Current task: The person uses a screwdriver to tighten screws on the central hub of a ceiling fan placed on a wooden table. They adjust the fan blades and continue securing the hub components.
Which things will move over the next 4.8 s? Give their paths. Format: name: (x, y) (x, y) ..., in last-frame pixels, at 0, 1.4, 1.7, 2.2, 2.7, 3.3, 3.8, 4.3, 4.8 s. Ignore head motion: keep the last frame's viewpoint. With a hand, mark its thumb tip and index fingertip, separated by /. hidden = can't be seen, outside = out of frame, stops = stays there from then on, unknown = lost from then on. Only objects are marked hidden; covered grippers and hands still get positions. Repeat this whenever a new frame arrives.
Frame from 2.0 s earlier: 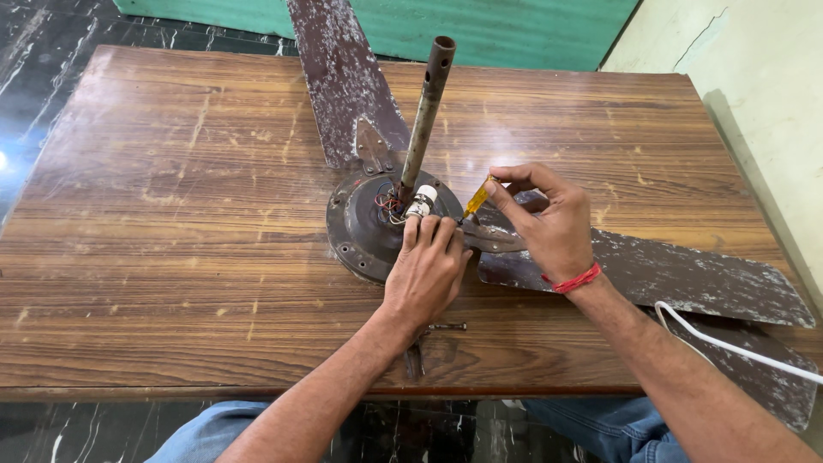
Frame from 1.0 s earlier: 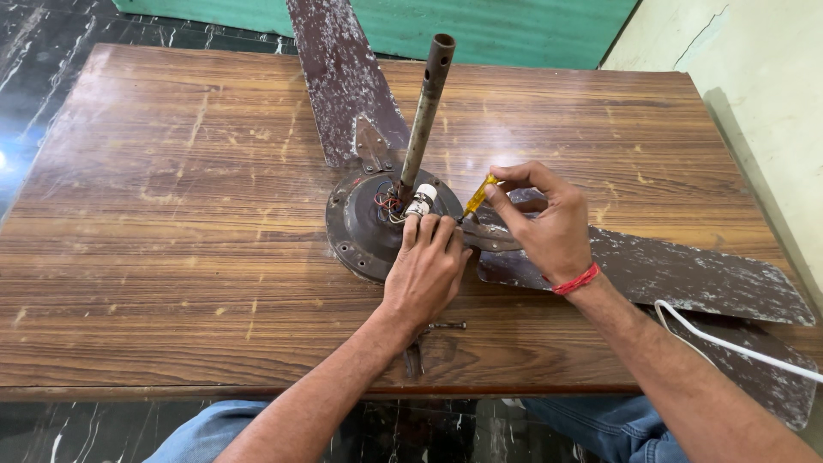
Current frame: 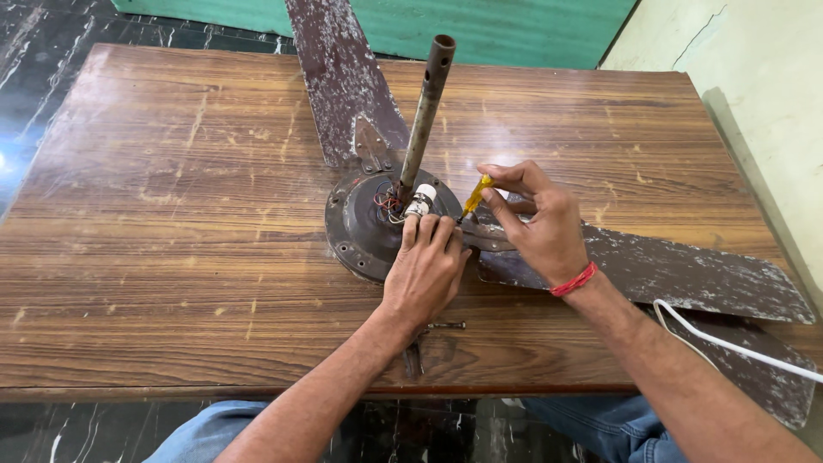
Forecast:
left hand: (465, 255)/(451, 230) (465, 255)/(450, 234) (466, 256)/(451, 237) (472, 256)/(457, 240) (509, 314)/(489, 316) (330, 319)/(323, 328) (382, 306)/(373, 316) (502, 314)/(497, 283) (459, 310)/(451, 257)
right hand: (485, 194)/(490, 182) (485, 196)/(476, 179) (477, 205)/(466, 188) (483, 205)/(476, 186) (481, 205)/(473, 186) (477, 208)/(469, 187) (478, 208)/(469, 188) (481, 206)/(474, 185) (483, 198)/(477, 177)

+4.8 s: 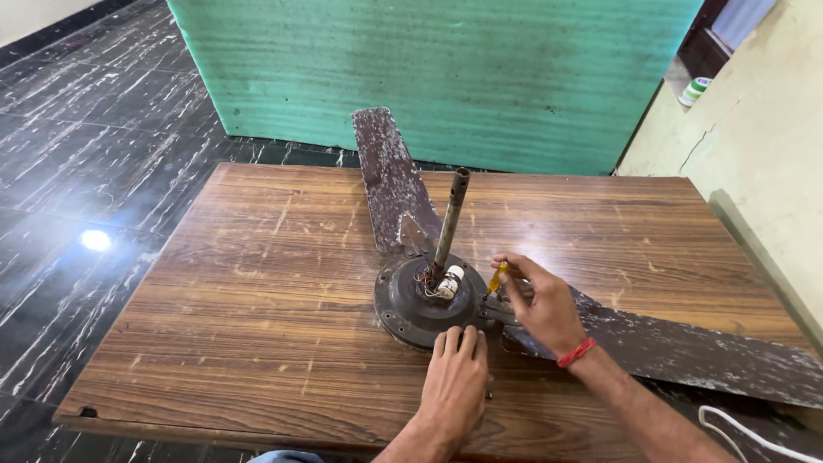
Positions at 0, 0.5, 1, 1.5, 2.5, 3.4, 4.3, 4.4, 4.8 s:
yellow-handled screwdriver: (495, 279) (495, 283) (495, 283) (511, 282) hidden (521, 303) stops
left hand: (484, 380)/(476, 330) (472, 392)/(475, 333) (471, 409)/(471, 343) (455, 354)/(472, 327) (447, 346)/(451, 335) (461, 350)/(466, 328) (465, 357)/(472, 316) (466, 356)/(471, 318) (464, 357)/(469, 324)
right hand: (501, 278)/(495, 261) (504, 278)/(497, 263) (502, 280)/(495, 263) (514, 283)/(502, 281) (471, 398)/(460, 387) (500, 307)/(489, 304) (501, 314)/(498, 299) (497, 316)/(497, 297) (489, 328)/(494, 301)

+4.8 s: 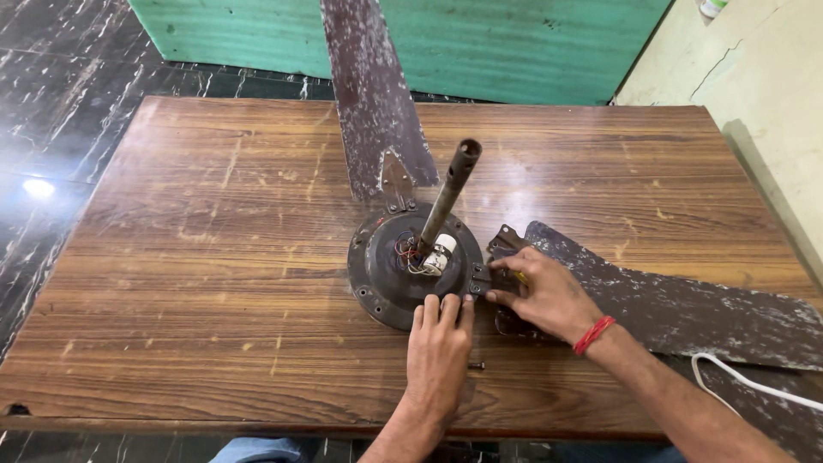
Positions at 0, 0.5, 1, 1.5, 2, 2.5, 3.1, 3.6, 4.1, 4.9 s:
left hand: (458, 331)/(463, 295) (458, 334)/(465, 296) (450, 336)/(464, 299) (450, 338)/(465, 298) (458, 332)/(466, 293) (457, 342)/(467, 294) (446, 351)/(465, 290) (455, 349)/(467, 290) (450, 361)/(466, 294) (456, 352)/(465, 289)
right hand: (486, 299)/(491, 267) (490, 303)/(495, 270) (489, 304)/(494, 270) (490, 303)/(494, 270) (490, 300)/(494, 267) (492, 299)/(495, 265) (492, 299)/(493, 265) (497, 278)/(487, 264) (487, 289)/(485, 278) (487, 291)/(480, 278)

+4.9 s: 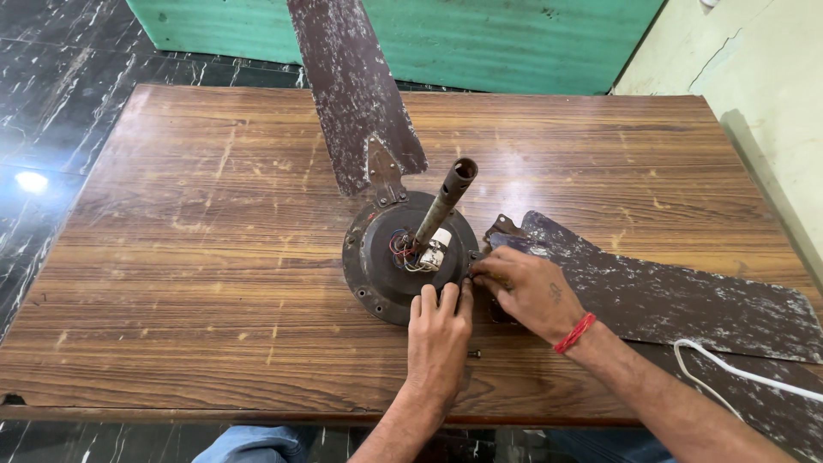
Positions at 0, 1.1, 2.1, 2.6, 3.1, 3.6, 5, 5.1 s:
yellow-handled screwdriver: hidden (499, 281) (516, 264) (501, 254) (489, 257) stops
left hand: (449, 343)/(459, 280) (449, 335)/(459, 282) (446, 345)/(463, 281) (447, 342)/(461, 281) (450, 338)/(463, 278) (453, 322)/(463, 276) (457, 319)/(460, 274) (449, 334)/(458, 280)
right hand: (480, 283)/(474, 269) (480, 285)/(479, 275) (498, 265)/(485, 251) (507, 246)/(500, 225) (495, 256)/(493, 239) (493, 258)/(491, 237) (493, 253)/(497, 225) (493, 251)/(495, 220)

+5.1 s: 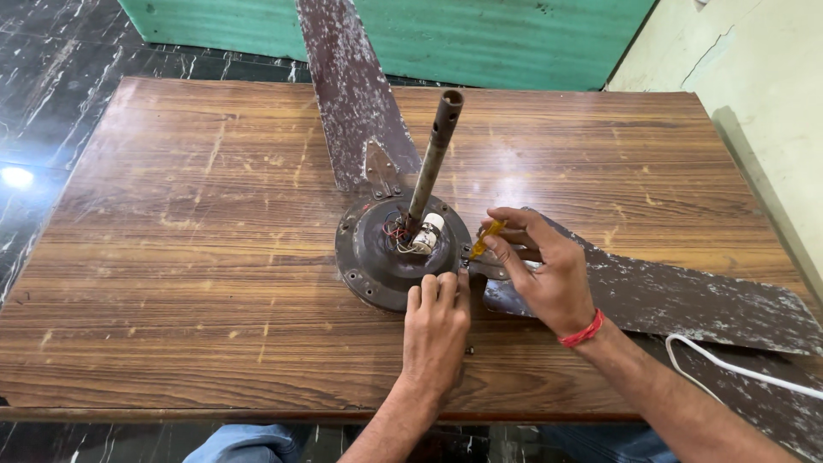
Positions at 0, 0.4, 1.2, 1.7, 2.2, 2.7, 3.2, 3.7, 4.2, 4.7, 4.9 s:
right hand: (489, 243)/(491, 212) (486, 251)/(485, 219) (484, 250)/(488, 226) (489, 244)/(491, 216) (487, 246)/(490, 225) (483, 246)/(487, 229) (484, 246)/(488, 232) (486, 245)/(488, 233) (485, 248)/(492, 234) (486, 246)/(491, 241) (485, 249)/(492, 240)

